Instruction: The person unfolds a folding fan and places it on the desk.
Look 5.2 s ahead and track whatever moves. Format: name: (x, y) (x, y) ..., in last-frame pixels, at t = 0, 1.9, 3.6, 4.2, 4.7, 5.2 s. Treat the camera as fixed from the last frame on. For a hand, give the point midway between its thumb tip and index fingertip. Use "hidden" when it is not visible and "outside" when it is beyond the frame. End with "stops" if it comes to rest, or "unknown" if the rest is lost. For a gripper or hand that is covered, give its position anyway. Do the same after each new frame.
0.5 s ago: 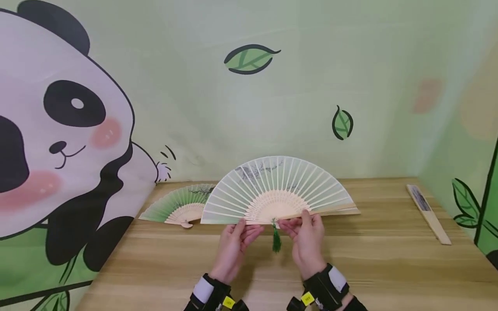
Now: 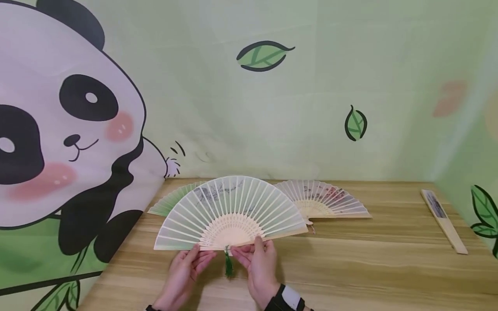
pale green folding fan with green tassel: (232, 214) (224, 251) stops
lilac folding fan with dark floral print: (444, 221) (444, 221) (444, 221) (452, 218) (443, 216) (408, 205)
left hand: (204, 239) (203, 265) (399, 208) (407, 219) (404, 221) (389, 209)
right hand: (253, 231) (250, 266) (430, 214) (436, 220) (423, 221) (390, 215)

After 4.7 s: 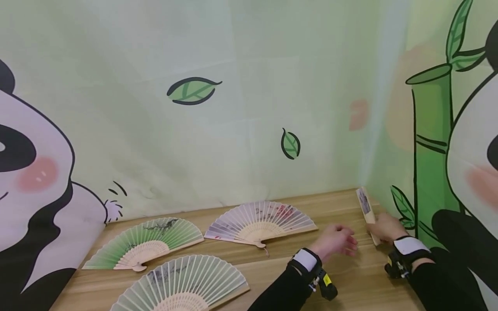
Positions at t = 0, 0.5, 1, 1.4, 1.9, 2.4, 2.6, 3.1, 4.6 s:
lilac folding fan with dark floral print: (369, 216) (338, 211) (314, 214) (289, 227) (269, 240) (261, 231) (261, 228) (261, 225) (266, 217)
left hand: (343, 225) (329, 216) (309, 216) (286, 226) (268, 241) (258, 240) (254, 238) (249, 236) (247, 235)
right hand: (359, 222) (331, 223) (305, 224) (284, 236) (272, 241) (271, 237) (274, 234) (276, 234) (288, 226)

